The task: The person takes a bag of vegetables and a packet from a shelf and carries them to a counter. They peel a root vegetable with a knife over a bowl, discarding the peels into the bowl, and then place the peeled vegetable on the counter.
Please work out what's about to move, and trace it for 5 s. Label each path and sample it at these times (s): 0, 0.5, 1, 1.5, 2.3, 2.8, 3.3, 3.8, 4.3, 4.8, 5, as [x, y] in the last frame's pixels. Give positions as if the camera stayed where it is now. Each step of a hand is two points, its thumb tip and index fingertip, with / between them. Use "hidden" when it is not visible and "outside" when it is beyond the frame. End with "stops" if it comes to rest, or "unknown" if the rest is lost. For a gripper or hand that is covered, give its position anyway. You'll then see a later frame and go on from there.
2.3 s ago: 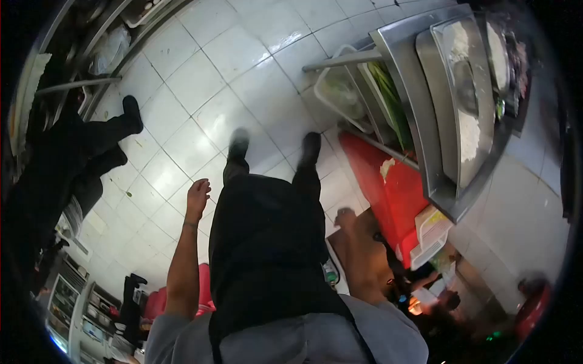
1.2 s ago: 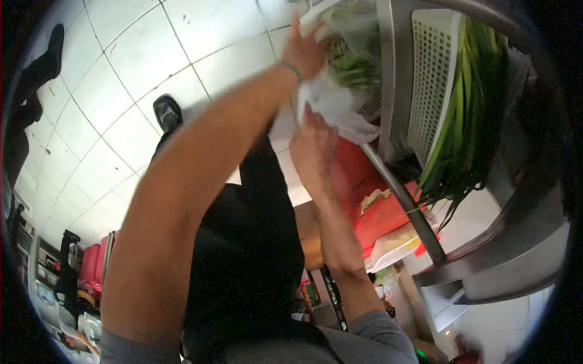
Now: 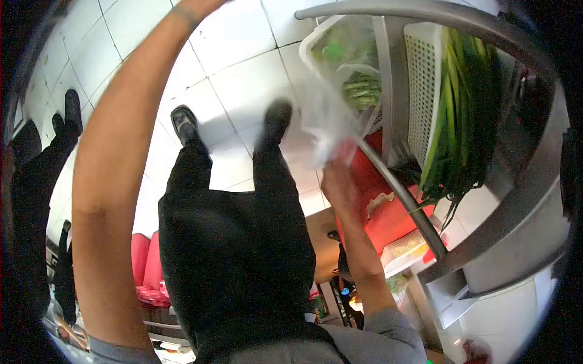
large translucent white plastic bag of greens: [339, 91] [337, 89] [316, 74] [322, 64] [312, 70] [316, 72] [322, 75] stops
green plastic bag of root vegetables: hidden hidden hidden hidden hidden hidden [352, 73] [346, 79] [246, 157] [215, 192] [207, 171]
left hand: outside [186, 211]/[182, 202] [267, 62]/[273, 64] [262, 16]/[276, 21] [172, 209]/[162, 195] [183, 217]/[176, 208] [181, 218]/[174, 209] [198, 205]/[191, 194] [229, 189]/[246, 186] [200, 211]/[214, 208] [197, 192]/[206, 193]
right hand: [322, 171]/[324, 155] [301, 151]/[295, 142] [331, 109]/[323, 92] [353, 113]/[357, 99] [329, 63]/[327, 52] [339, 79]/[341, 74] [358, 74]/[359, 71] [362, 103]/[363, 103] [247, 202]/[248, 195] [222, 246]/[220, 242] [296, 154]/[292, 150]

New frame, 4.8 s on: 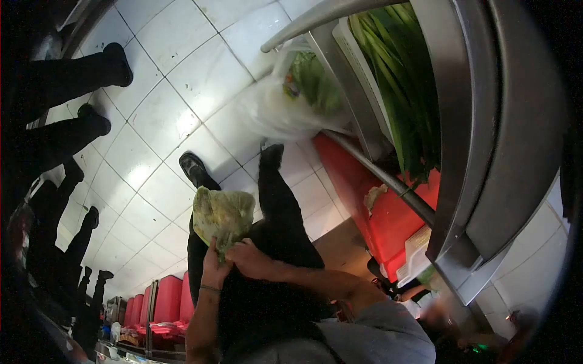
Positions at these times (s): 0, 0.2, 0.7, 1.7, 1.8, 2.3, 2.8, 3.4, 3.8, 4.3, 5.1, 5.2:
large translucent white plastic bag of greens: [296, 96] [296, 96] [293, 94] [296, 73] [296, 74] [295, 80] [295, 80] [295, 80] [297, 77] [311, 79] [286, 89] [280, 91]
green plastic bag of root vegetables: [222, 217] [215, 202] [206, 194] [207, 177] [207, 177] [205, 176] [212, 178] [222, 167] [215, 175] [207, 176] [199, 173] [199, 174]
yellow packet: hidden hidden hidden hidden hidden [311, 64] [274, 158] [218, 187] [215, 195] [211, 197] [206, 191] [207, 192]
left hand: [213, 235]/[225, 231] [210, 221]/[217, 221] [204, 211]/[211, 213] [204, 197]/[212, 201] [206, 196]/[214, 201] [206, 197]/[211, 199] [211, 193]/[219, 198] [216, 192]/[226, 196] [213, 198]/[220, 199] [208, 201]/[217, 202] [204, 197]/[213, 200] [205, 196]/[214, 200]
right hand: [234, 260]/[231, 256] [277, 170]/[274, 167] [286, 79]/[295, 74] [306, 63]/[314, 57] [306, 74]/[312, 67] [310, 73]/[308, 75] [287, 167]/[288, 163] [240, 211]/[225, 199] [318, 92]/[326, 87] [321, 84]/[334, 82] [304, 103]/[319, 85] [291, 120]/[299, 102]

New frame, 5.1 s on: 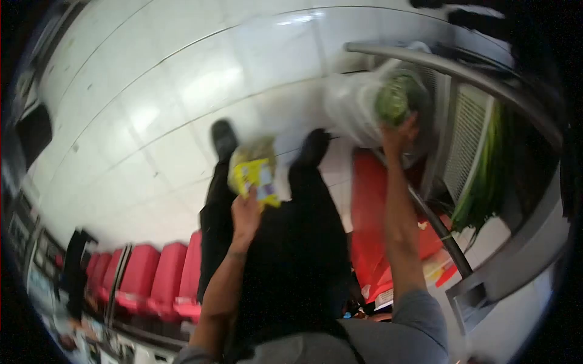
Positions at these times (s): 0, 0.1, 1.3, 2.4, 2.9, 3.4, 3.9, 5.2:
green plastic bag of root vegetables: [252, 157] [251, 158] [116, 322] [133, 324] [103, 294] [85, 272] hidden hidden
left hand: [253, 188]/[259, 193] [254, 188]/[260, 193] [121, 334]/[135, 326] [130, 334]/[135, 323] [103, 300]/[107, 291] [89, 281]/[92, 274] [65, 276]/[69, 271] unknown
right hand: [386, 123]/[408, 113] [372, 135]/[388, 121] unknown

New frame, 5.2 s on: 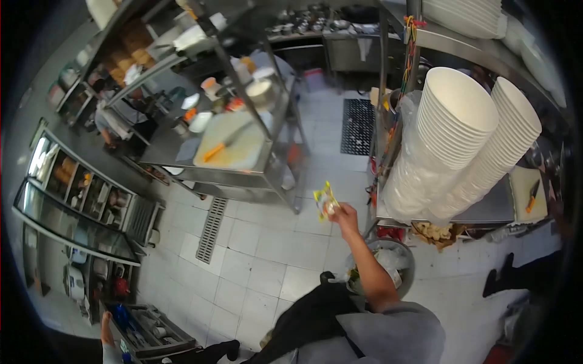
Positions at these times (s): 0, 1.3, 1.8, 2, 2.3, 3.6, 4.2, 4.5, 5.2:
green plastic bag of root vegetables: [267, 339] [228, 221] [219, 132] [232, 133] stops
left hand: [262, 314]/[265, 318] [220, 223]/[222, 228] [202, 127]/[202, 134] [234, 147]/[230, 152] [232, 153]/[228, 157] [229, 136]/[229, 145] [214, 140]/[212, 145] [213, 137]/[213, 136] [226, 141]/[221, 127]
right hand: [335, 207]/[333, 206] [251, 8]/[249, 11] [291, 168]/[291, 169] [288, 185]/[287, 185] [262, 165]/[264, 162] [231, 137]/[235, 136] [239, 132]/[240, 131] [245, 127]/[245, 126] [243, 133]/[243, 127]

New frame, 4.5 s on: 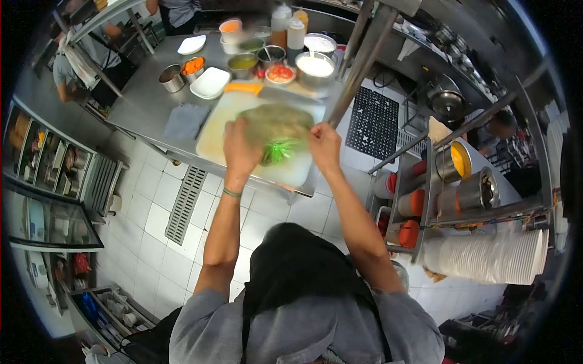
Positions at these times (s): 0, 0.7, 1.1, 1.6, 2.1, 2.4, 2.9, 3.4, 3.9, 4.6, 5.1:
long brown root vegetable: hidden hidden hidden [298, 136] [319, 155] [331, 172] [362, 181] [375, 254] [369, 264] [240, 244] [196, 259]
left hand: [258, 136]/[256, 134] [277, 146]/[276, 124] [272, 144]/[271, 119] [262, 145]/[256, 129] [238, 146]/[238, 140] [252, 166]/[254, 161] [314, 170]/[320, 151] [340, 247]/[351, 233] [363, 268]/[374, 256] [235, 242]/[243, 236] [185, 258]/[192, 255]
right hand: [313, 134]/[314, 132] [307, 142]/[308, 131] [295, 143]/[294, 133] [304, 147]/[306, 132] [335, 171]/[325, 174] [355, 190]/[342, 190] [365, 205]/[350, 200] [371, 264]/[360, 263] [379, 271]/[355, 271] [338, 260]/[335, 245] [239, 85]/[239, 86]

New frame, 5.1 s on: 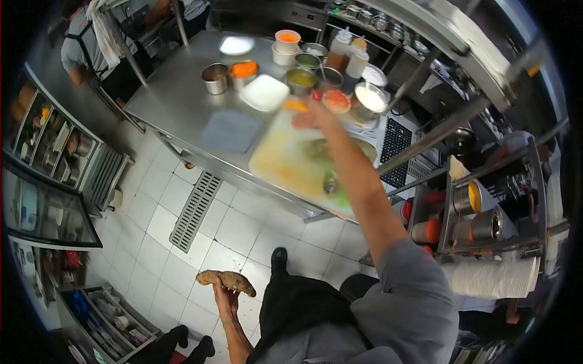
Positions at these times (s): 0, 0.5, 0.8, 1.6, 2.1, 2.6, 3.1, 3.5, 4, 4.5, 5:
long brown root vegetable: [227, 280] [221, 271] [223, 265] [221, 272] [235, 269] [334, 308] [375, 331] [378, 316] [383, 324] [379, 343] [388, 343]
orange-handled knife: [299, 108] [299, 108] [299, 108] [319, 115] [287, 118] [362, 346] [402, 329] [378, 324] [373, 356] [385, 344] [382, 346]
left hand: [216, 280]/[220, 275] [209, 270]/[217, 266] [213, 263]/[220, 257] [208, 268]/[219, 264] [221, 262]/[235, 260] [335, 301]/[337, 305] [385, 322]/[379, 328] [385, 307]/[380, 313] [390, 313]/[387, 320] [391, 332]/[385, 335] [394, 334]/[390, 340]
right hand: [298, 103]/[295, 104] [257, 119]/[262, 113] [233, 149]/[233, 133] [298, 106]/[302, 107] [278, 104]/[286, 100] [359, 349]/[376, 335] [385, 346]/[393, 341] [375, 330]/[376, 328] [373, 363]/outside [389, 350]/[389, 351] [392, 350]/[392, 351]

